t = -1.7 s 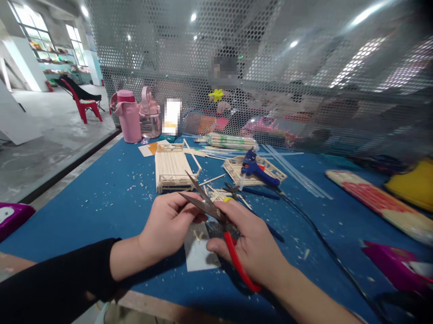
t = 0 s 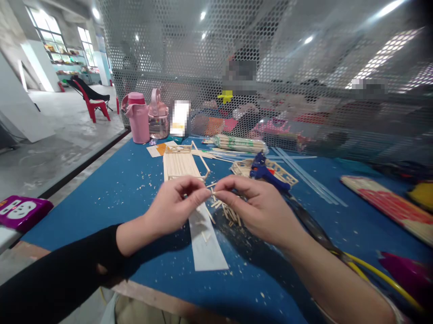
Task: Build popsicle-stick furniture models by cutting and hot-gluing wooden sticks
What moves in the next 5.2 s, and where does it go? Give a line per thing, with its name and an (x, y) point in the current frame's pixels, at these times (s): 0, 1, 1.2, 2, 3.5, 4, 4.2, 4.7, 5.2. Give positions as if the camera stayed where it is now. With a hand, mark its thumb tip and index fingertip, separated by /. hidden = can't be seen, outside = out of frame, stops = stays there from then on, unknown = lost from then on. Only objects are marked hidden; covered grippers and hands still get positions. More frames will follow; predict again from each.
blue hot glue gun: (267, 173) (267, 173) (267, 173) (267, 173) (297, 164) (291, 176) (289, 182) (280, 200) (278, 200)
wooden stick bed model with lattice ends: (183, 166) (188, 180) (188, 181) (190, 182) (190, 179) (193, 181) stops
short wooden stick piece: (212, 192) (205, 188) (204, 188) (216, 186) hidden hidden hidden hidden hidden
left hand: (211, 186)/(201, 187) (196, 194)/(195, 190) (197, 196)/(197, 188) (197, 196)/(196, 191) (194, 192)/(194, 188) (197, 196)/(196, 190) (197, 196)/(196, 192) stops
right hand: (217, 188)/(216, 195) (211, 188)/(208, 189) (209, 187)/(206, 187) (221, 184)/(217, 184) (285, 153)/(276, 165) unknown

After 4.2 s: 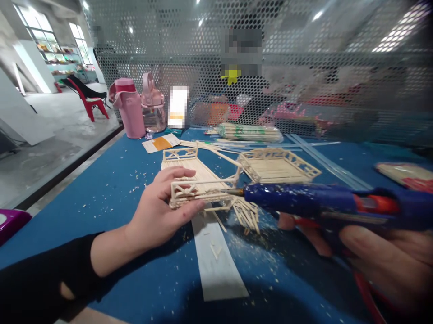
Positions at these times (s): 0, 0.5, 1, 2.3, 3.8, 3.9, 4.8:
blue hot glue gun: (330, 176) (326, 206) (323, 206) (280, 164) (272, 166) stops
short wooden stick piece: hidden hidden hidden hidden (226, 243) (225, 240) (219, 193)

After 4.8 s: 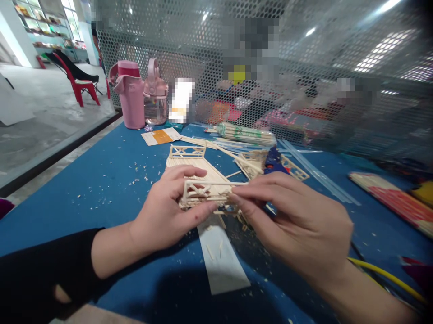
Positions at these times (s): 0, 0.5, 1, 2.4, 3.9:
wooden stick bed model with lattice ends: (202, 179) (202, 180) (202, 180) (205, 168) (208, 170)
left hand: (214, 202)/(211, 192) (214, 203)/(211, 191) (214, 204)/(209, 193) (203, 182)/(197, 163) (206, 181)/(200, 164)
right hand: (235, 192)/(228, 193) (232, 191)/(226, 190) (242, 197)/(248, 164) (334, 181)/(349, 171) (229, 186)/(215, 164)

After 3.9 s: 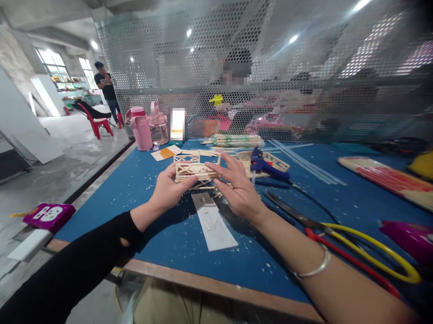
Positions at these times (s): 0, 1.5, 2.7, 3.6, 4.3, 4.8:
short wooden stick piece: hidden (207, 205) (215, 190) (212, 191) (211, 195) (205, 188)
left hand: (197, 176)/(194, 168) (195, 191)/(191, 185) (190, 177)/(186, 162) (216, 192)/(210, 196) (211, 196)/(212, 200) (187, 178)/(189, 150)
right hand: (215, 179)/(202, 165) (208, 205)/(205, 206) (216, 188)/(213, 192) (218, 191)/(214, 187) (214, 196)/(211, 200) (207, 188)/(207, 191)

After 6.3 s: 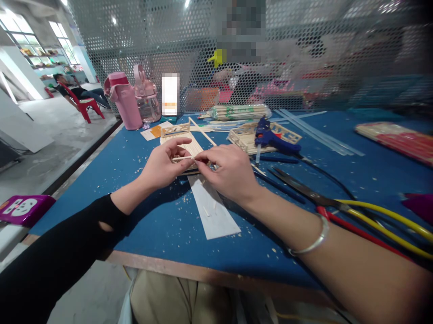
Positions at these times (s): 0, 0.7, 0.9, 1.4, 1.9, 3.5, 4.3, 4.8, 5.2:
large scissors with red and yellow handles: (332, 205) (332, 205) (332, 205) (332, 205) (332, 205) (354, 187) (227, 176) (231, 176) (235, 177)
short wooden stick piece: (194, 158) (217, 151) (213, 154) (194, 160) (202, 156) (212, 154) hidden hidden hidden
left hand: (192, 160)/(192, 142) (193, 160)/(191, 144) (193, 158)/(190, 145) (193, 159)/(190, 144) (178, 147)/(182, 141) (221, 155)/(216, 166) (213, 158)/(209, 165) (214, 165)/(211, 170) (210, 164)/(211, 167)
right hand: (198, 159)/(195, 164) (223, 147)/(218, 147) (218, 152)/(215, 153) (197, 161)/(195, 162) (206, 156)/(202, 158) (318, 200)/(310, 178) (208, 192)/(211, 163) (215, 190)/(216, 165) (218, 193)/(216, 168)

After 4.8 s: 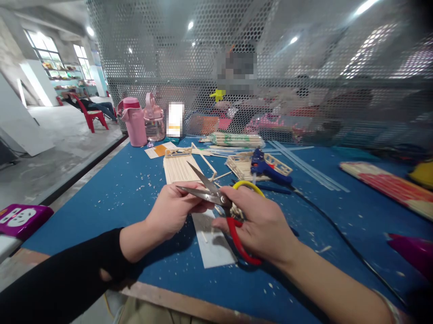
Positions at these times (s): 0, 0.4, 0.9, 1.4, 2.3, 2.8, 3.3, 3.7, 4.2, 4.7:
large scissors with red and yellow handles: (228, 205) (232, 206) (228, 202) (229, 205) (229, 207) (229, 207) (246, 187) (251, 186) (250, 182) (256, 183)
short wooden stick piece: hidden hidden hidden hidden hidden hidden (215, 196) (218, 201) (215, 196) (227, 200)
left hand: (213, 192)/(210, 196) (209, 190)/(210, 193) (211, 187)/(208, 193) (214, 193)/(211, 199) (216, 193)/(211, 198) (207, 190)/(209, 194) (214, 196)/(219, 199) (220, 200)/(226, 203) (217, 197)/(218, 198) (227, 200)/(235, 198)
right hand: (213, 217)/(214, 191) (215, 220)/(214, 193) (209, 218)/(214, 190) (207, 226)/(210, 190) (210, 222)/(213, 193) (213, 220)/(214, 194) (218, 193)/(224, 183) (221, 198)/(222, 183) (219, 192)/(223, 181) (230, 195)/(228, 181)

